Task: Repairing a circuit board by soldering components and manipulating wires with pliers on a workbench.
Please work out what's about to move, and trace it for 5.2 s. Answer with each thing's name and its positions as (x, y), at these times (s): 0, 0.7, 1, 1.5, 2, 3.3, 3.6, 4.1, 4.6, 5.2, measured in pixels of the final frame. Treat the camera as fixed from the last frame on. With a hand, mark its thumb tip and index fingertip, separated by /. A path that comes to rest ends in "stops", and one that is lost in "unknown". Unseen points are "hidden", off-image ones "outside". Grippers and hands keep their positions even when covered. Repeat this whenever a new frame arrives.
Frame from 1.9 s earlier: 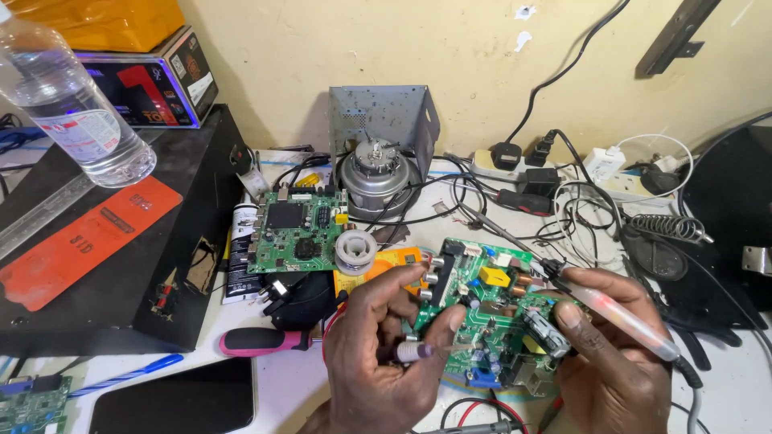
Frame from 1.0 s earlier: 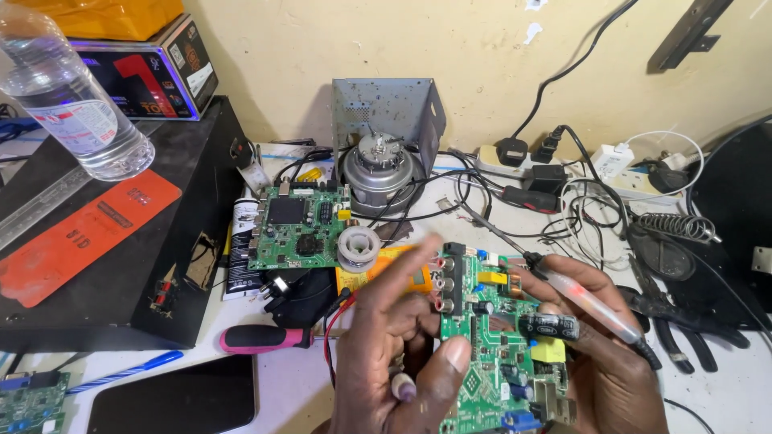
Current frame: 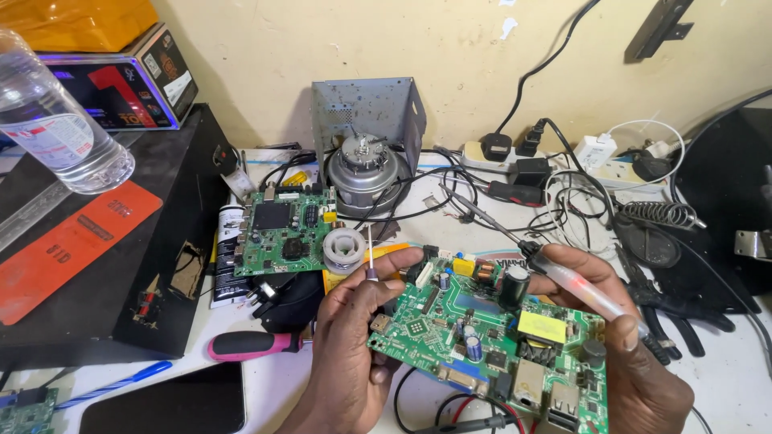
green circuit board with yellow transformer: (495, 338) (492, 340) (493, 340) (494, 337) (494, 336) (466, 274) (449, 281) (436, 285) (436, 288) (440, 299)
soldering iron with clear handle: (561, 276) (564, 275) (565, 274) (564, 274) (564, 274) (563, 285) (548, 332) (555, 291) (568, 290) (551, 303)
small purple and white screwdriver: (372, 276) (381, 275) (382, 275) (384, 277) (385, 276) (391, 308) hidden hidden hidden hidden
left hand: (399, 283)/(421, 256) (402, 287)/(430, 258) (404, 286)/(430, 258) (405, 287)/(431, 259) (406, 286)/(431, 260) (419, 291)/(429, 257) (424, 290)/(422, 272) (412, 287)/(397, 267) (413, 287)/(403, 275) (401, 278)/(406, 283)
right hand: (626, 318)/(553, 250) (623, 333)/(555, 255) (627, 329)/(552, 253) (626, 327)/(551, 252) (630, 327)/(555, 255) (514, 299)/(548, 261) (489, 313)/(513, 304) (538, 297)/(516, 255) (554, 286)/(542, 268) (538, 309)/(530, 290)

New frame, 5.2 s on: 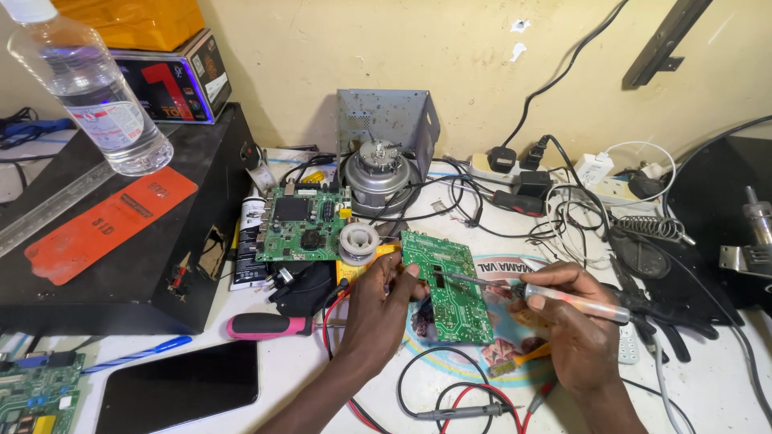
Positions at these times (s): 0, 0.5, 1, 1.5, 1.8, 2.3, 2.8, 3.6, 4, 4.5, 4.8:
green circuit board with yellow transformer: (448, 287) (449, 288) (448, 288) (449, 287) (449, 288) (449, 288) (449, 288) (471, 265) (477, 264) stops
soldering iron with clear handle: (549, 295) (547, 296) (547, 295) (551, 293) (570, 276) (566, 281) (559, 289) (586, 277) (614, 273) (675, 268) (662, 273)
small purple and white screwdriver: hidden hidden hidden hidden (412, 315) (380, 329) stops
spool of solder wire: (358, 242) (358, 242) (358, 242) (358, 242) (358, 242) (360, 243) (382, 248) (438, 303) (440, 310) (435, 323) (435, 323)
left hand: (414, 265)/(417, 272) (415, 266)/(416, 281) (414, 267)/(415, 281) (417, 266)/(399, 242) (428, 334)/(402, 334) (377, 260)/(347, 216) (398, 268)/(389, 219) (463, 319)/(446, 287) (457, 325)/(456, 275) (372, 224)/(375, 219) (376, 230)/(379, 235)
right hand: (537, 300)/(530, 284) (534, 302)/(525, 287) (534, 295)/(526, 286) (535, 294)/(531, 279) (563, 268)/(559, 266) (567, 272)/(562, 274) (547, 282)/(552, 287) (587, 270)/(592, 273) (611, 263)/(615, 268) (683, 260)/(688, 263) (665, 260)/(668, 266)

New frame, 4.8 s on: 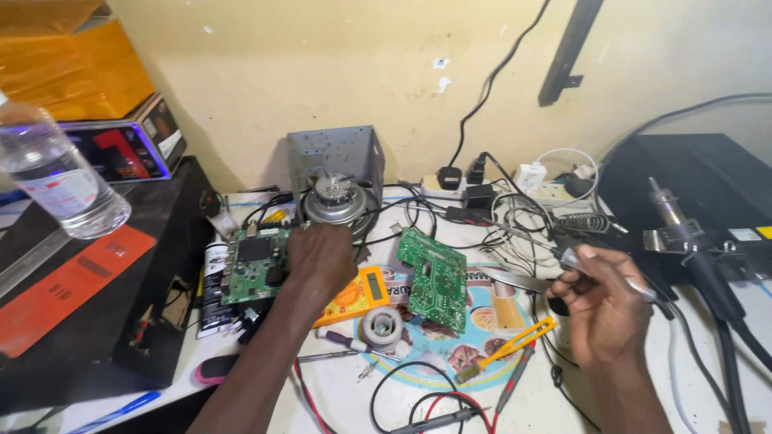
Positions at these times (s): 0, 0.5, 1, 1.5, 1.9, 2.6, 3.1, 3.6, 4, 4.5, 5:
soldering iron with clear handle: (585, 264) (555, 268) (549, 271) (547, 271) (533, 268) (520, 272) (521, 264) (539, 256) (537, 274) (528, 282) (560, 268)
brown sandpaper strip: (338, 261) (338, 261) (338, 261) (338, 261) (338, 261) (350, 253) (339, 217) (390, 265) (399, 271) (393, 271) (402, 274)
left hand: (336, 260)/(339, 265) (352, 262)/(336, 269) (342, 264)/(340, 262) (376, 258)/(343, 265) (372, 270)/(349, 267) (345, 279)/(352, 278) (340, 218)/(346, 220) (416, 263)/(406, 256) (424, 275)/(427, 258) (419, 280)/(422, 259) (421, 283)/(424, 258)
right hand: (585, 252)/(590, 257) (559, 258)/(564, 262) (563, 258)/(552, 262) (565, 269)/(565, 279) (549, 264)/(550, 271) (530, 268)/(524, 267) (516, 264)/(516, 253) (540, 261)/(546, 244) (532, 279)/(538, 266) (530, 298)/(535, 279) (562, 278)/(567, 265)

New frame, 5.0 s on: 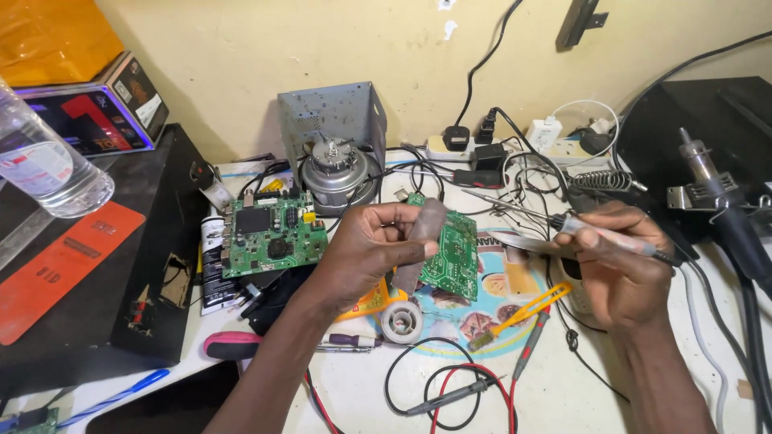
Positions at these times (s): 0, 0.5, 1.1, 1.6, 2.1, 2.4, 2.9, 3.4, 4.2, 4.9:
soldering iron with clear handle: (585, 230) (598, 212) (571, 227) (510, 248) (524, 244) (541, 237) (545, 229) (532, 234) (531, 235) (528, 243)
spool of solder wire: (401, 322) (401, 322) (405, 289) (427, 267) (420, 258) (385, 242) (383, 230) stops
brown sandpaper strip: (420, 244) (370, 222) (355, 205) stops
left hand: (435, 251)/(437, 224) (371, 224)/(349, 164) (412, 318)/(417, 290) (444, 264)/(446, 265) (424, 274)/(451, 255) (413, 246)/(412, 239) (409, 235)/(409, 238) stops
right hand: (587, 240)/(594, 226) (617, 204)/(597, 199) (578, 210)/(572, 217) (469, 269)/(482, 226) (484, 256)/(499, 225) (522, 232)/(516, 212) (554, 220)/(536, 218) (539, 228)/(525, 222) (536, 232)/(521, 223) (522, 247)/(519, 232)

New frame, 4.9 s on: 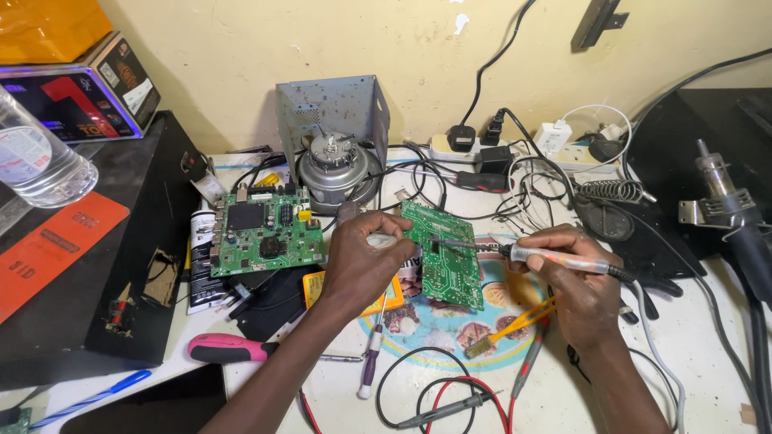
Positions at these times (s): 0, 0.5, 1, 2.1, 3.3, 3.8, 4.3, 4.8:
soldering iron with clear handle: (534, 256) (533, 263) (533, 262) (530, 264) (582, 235) (550, 256) (538, 259) (538, 260)
spool of solder wire: (381, 241) (381, 242) (378, 240) (376, 237) (378, 244) (366, 243) (358, 245) (358, 245)
left hand: (405, 244)/(405, 248) (403, 247)/(405, 249) (402, 244)/(403, 247) (397, 242)/(401, 242) (393, 234)/(391, 246) (380, 254)/(365, 224) (439, 274)/(416, 255) (439, 276)/(428, 269)
right hand: (528, 259)/(525, 242) (528, 263)/(525, 249) (533, 259)/(529, 247) (527, 263)/(524, 248) (579, 230)/(578, 224) (551, 249)/(543, 248) (540, 250)/(528, 247) (541, 252)/(529, 248)

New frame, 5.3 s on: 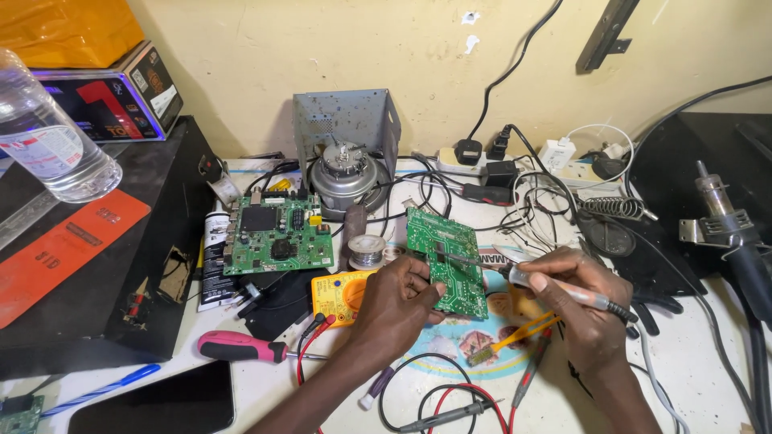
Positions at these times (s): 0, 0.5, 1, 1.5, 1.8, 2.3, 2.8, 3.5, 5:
green circuit board with yellow transformer: (449, 263) (447, 263) (446, 263) (447, 264) (447, 264) (446, 262) (451, 252) (520, 225) (476, 242)
soldering iron with clear handle: (534, 281) (534, 282) (534, 281) (532, 286) (530, 287) (536, 285) (509, 289) (573, 253) (554, 261)
left hand: (444, 285)/(435, 277) (441, 285)/(434, 275) (443, 282)/(435, 277) (444, 283)/(436, 277) (444, 284)/(435, 277) (445, 283)/(436, 278) (445, 270)/(453, 261) (384, 255)/(380, 236) (430, 262)/(447, 263)
right hand: (538, 276)/(526, 270) (538, 275)/(528, 270) (539, 273)/(528, 267) (533, 284)/(524, 276) (529, 284)/(522, 276) (535, 281)/(532, 271) (461, 306)/(466, 260) (546, 259)/(551, 223) (516, 266)/(530, 237)

